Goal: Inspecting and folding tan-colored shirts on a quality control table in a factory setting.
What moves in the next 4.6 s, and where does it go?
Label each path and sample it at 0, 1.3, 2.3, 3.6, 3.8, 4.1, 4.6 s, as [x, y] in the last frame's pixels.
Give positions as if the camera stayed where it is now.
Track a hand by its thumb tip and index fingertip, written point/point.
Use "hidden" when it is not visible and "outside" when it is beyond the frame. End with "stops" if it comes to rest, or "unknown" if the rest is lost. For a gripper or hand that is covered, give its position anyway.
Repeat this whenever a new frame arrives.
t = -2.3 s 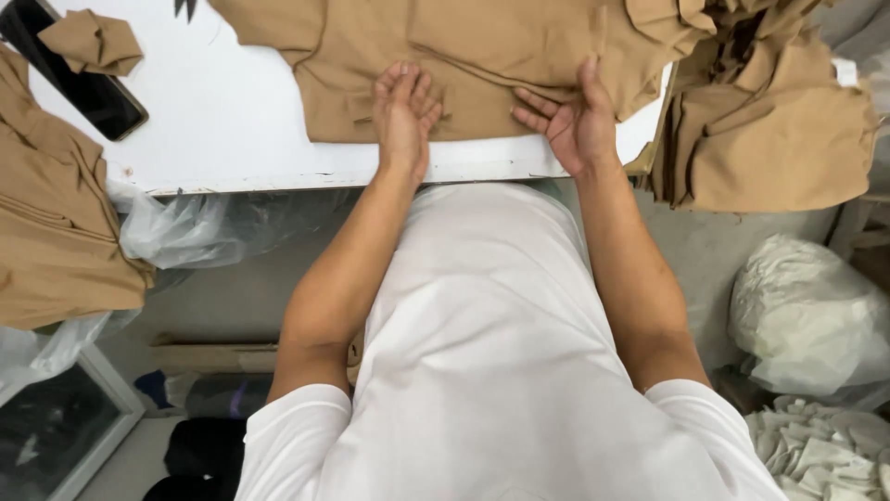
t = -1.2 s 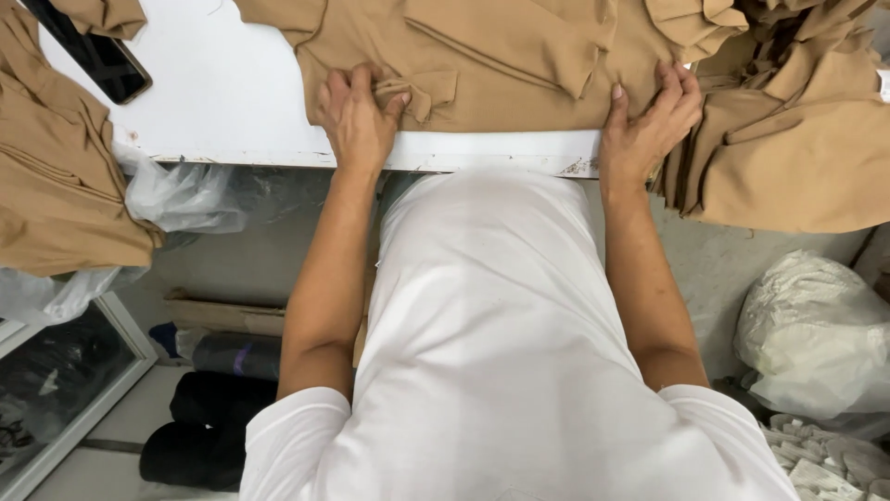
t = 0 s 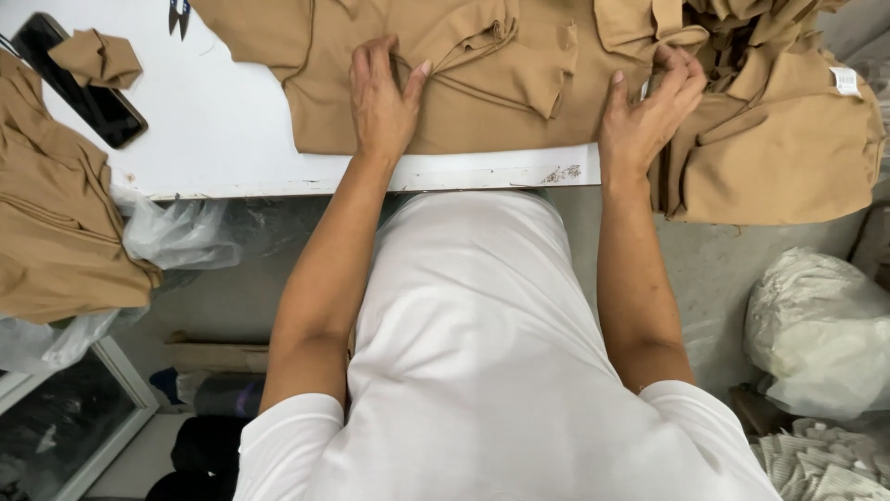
tan short-sleeved shirt: [480, 70] [465, 86] stops
long tan fabric band: [508, 63] [507, 59] [480, 76] outside outside outside [484, 50]
small tan fabric cuff: [373, 58] [340, 71] [340, 71] [340, 71] [340, 71] [340, 71] [330, 57]
left hand: [427, 62]/[394, 36] [515, 92]/[510, 79] [304, 122]/[308, 119] outside outside outside [386, 29]/outside
right hand: [625, 69]/[662, 49] [555, 69]/[560, 73] [680, 52]/[665, 50] outside outside outside [553, 50]/[566, 32]

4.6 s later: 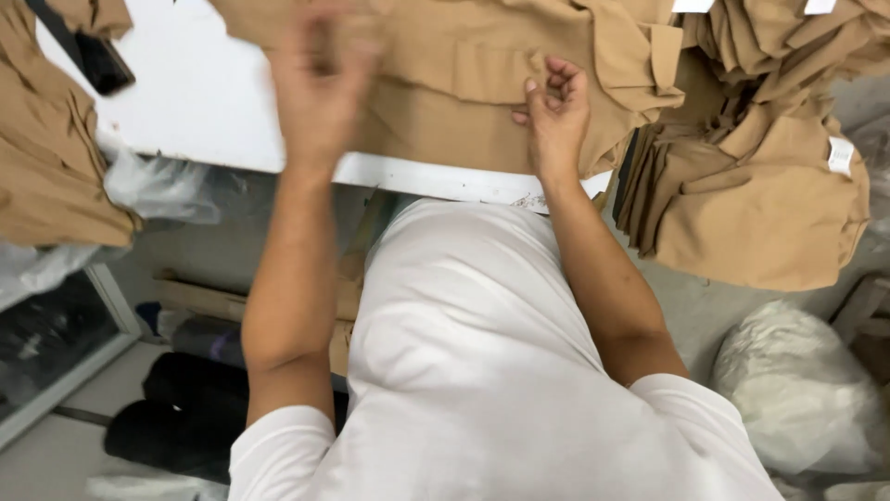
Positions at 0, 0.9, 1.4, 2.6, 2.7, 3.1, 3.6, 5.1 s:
tan short-sleeved shirt: [452, 97] [473, 66] [453, 48] [388, 57] [388, 42] [582, 143] [779, 238] [764, 228]
small tan fabric cuff: [319, 42] [295, 11] hidden hidden hidden hidden hidden hidden
left hand: [347, 41]/[319, 6] [277, 51]/[261, 13] [466, 108]/[451, 36] [286, 34]/[259, 32] [336, 66]/[284, 35] [497, 95]/[493, 79] [747, 179]/[745, 132] [506, 121]/[515, 95]
right hand: [533, 79]/[550, 64] [614, 133]/[624, 126] [569, 128]/[605, 103] [401, 94]/[437, 82] [405, 97]/[441, 81] [627, 221]/[693, 169] [742, 287]/[773, 316] [506, 146]/[561, 123]

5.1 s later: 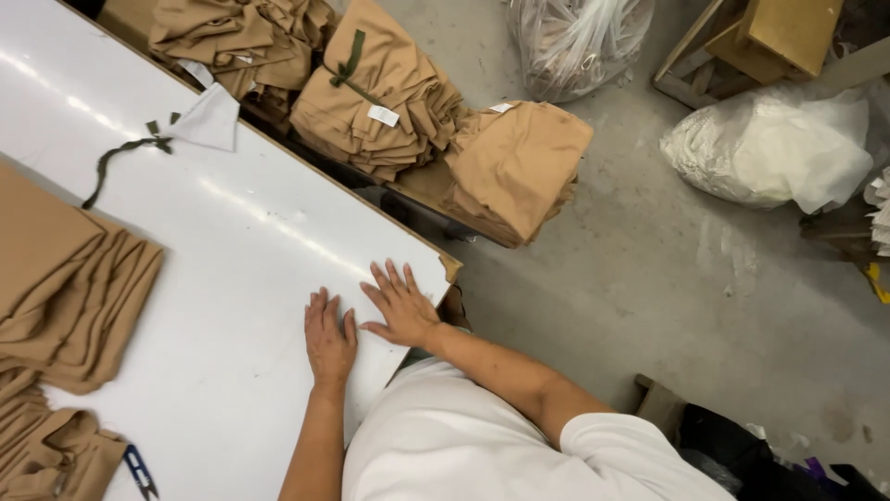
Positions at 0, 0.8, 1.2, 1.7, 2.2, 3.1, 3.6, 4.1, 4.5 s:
tan short-sleeved shirt: [35, 244] outside outside [20, 350] [294, 392] [301, 400] [284, 403] [316, 378] [327, 365]
left hand: [349, 313]/[334, 300] [92, 281]/[36, 267] [65, 274]/[38, 253] [139, 376]/[130, 366] [245, 433]/[236, 429] [289, 442]/[259, 433] [241, 465]/[211, 438] [249, 429]/[225, 431] [310, 388]/[306, 380]
right hand: [365, 319]/[366, 277] [368, 313]/[366, 293] [368, 306]/[364, 286] [367, 305]/[367, 288] [314, 434]/[289, 389] [368, 332]/[339, 320] [364, 367]/[358, 327] [428, 264]/[424, 263] [434, 249]/[435, 233]

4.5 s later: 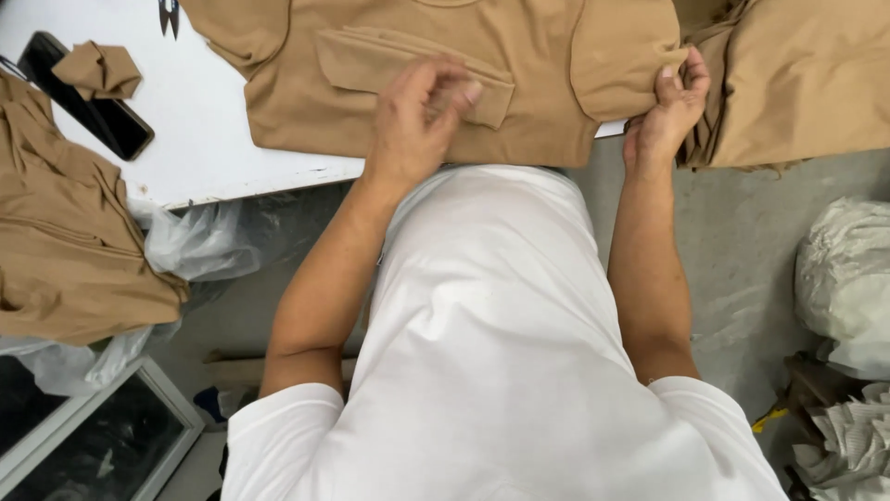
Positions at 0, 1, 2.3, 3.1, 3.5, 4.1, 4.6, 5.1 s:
tan short-sleeved shirt: [445, 70] [440, 77] [440, 77] [460, 65] [465, 52] [480, 51] [455, 52] [463, 44]
long tan fabric band: [410, 72] [387, 122] [420, 166] [449, 81] [450, 71] [436, 84] [364, 91] [364, 91]
left hand: [454, 77]/[451, 62] [232, 99]/[221, 97] [267, 165]/[244, 144] [477, 122]/[484, 77] [459, 87]/[458, 61] [448, 68]/[433, 39] [529, 49]/[532, 42] [558, 60]/[551, 40]
right hand: [673, 66]/[694, 48] [497, 156]/[507, 143] [580, 142]/[598, 141] [720, 29]/[714, 48] [721, 16]/[712, 41] [698, 19]/[730, 3] [654, 24]/[659, 0] [622, 24]/[596, 15]

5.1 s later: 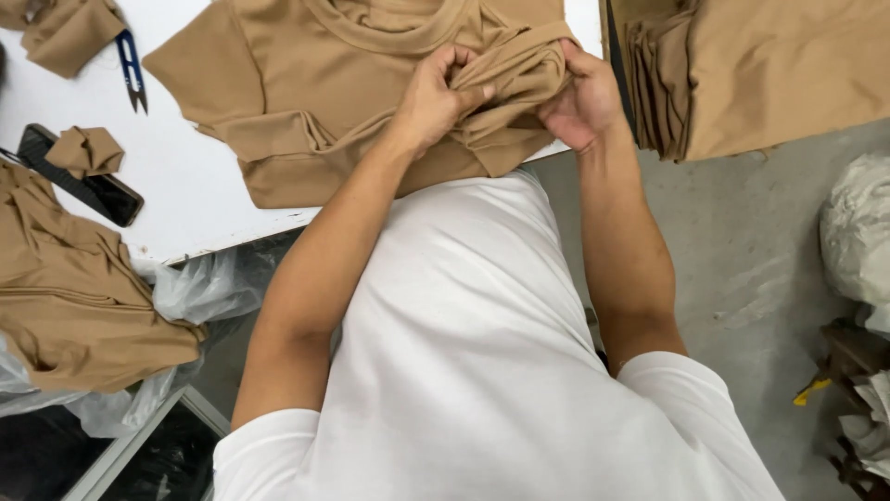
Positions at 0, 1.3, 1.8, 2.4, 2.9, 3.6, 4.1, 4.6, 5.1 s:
tan short-sleeved shirt: [382, 97] [382, 100] [370, 93] [351, 97] [330, 96] [379, 87] [354, 82] [327, 90] [327, 66]
left hand: [491, 90]/[481, 72] [458, 46]/[464, 55] [427, 69]/[414, 43] [398, 62]/[400, 43] [356, 37]/[378, 23] [279, 124]/[232, 98] [246, 177]/[241, 179] [183, 119]/[184, 127] [209, 112]/[198, 96]
right hand: [549, 48]/[523, 42] [553, 52]/[507, 33] [480, 61]/[467, 51] [469, 42]/[444, 38] [456, 70]/[458, 39] [526, 73]/[576, 18] [562, 63]/[566, 71] [450, 118]/[454, 95] [406, 128]/[442, 59]

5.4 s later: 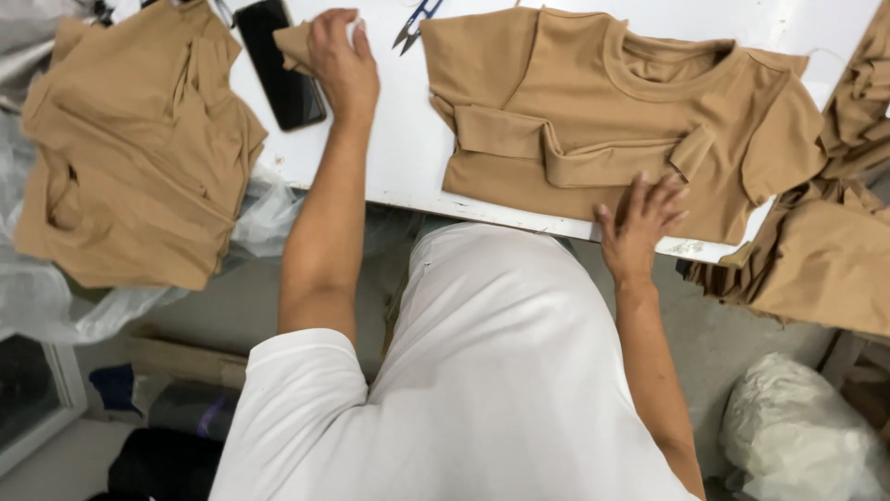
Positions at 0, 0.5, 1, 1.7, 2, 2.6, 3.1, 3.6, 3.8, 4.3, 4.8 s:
long tan fabric band: [577, 160] [577, 160] [588, 163] [599, 162] [604, 145] stops
small folded tan fabric cuff: hidden hidden outside outside [389, 4] [384, 104] stops
left hand: [360, 23]/[357, 14] outside outside outside outside [366, 136]/[363, 124] [429, 99]/[429, 94] [468, 117]/[468, 82] [479, 118]/[488, 85] [470, 150]/[486, 144] [380, 134]/[371, 134]
right hand: [603, 203]/[649, 172] [592, 201]/[643, 169] [721, 168]/[724, 172] [737, 190]/[732, 195] [655, 149]/[659, 147] [475, 108]/[478, 96] [456, 62]/[456, 73] [525, 89]/[522, 85] [530, 90]/[507, 82] [506, 96]/[529, 83] [507, 132]/[532, 85]

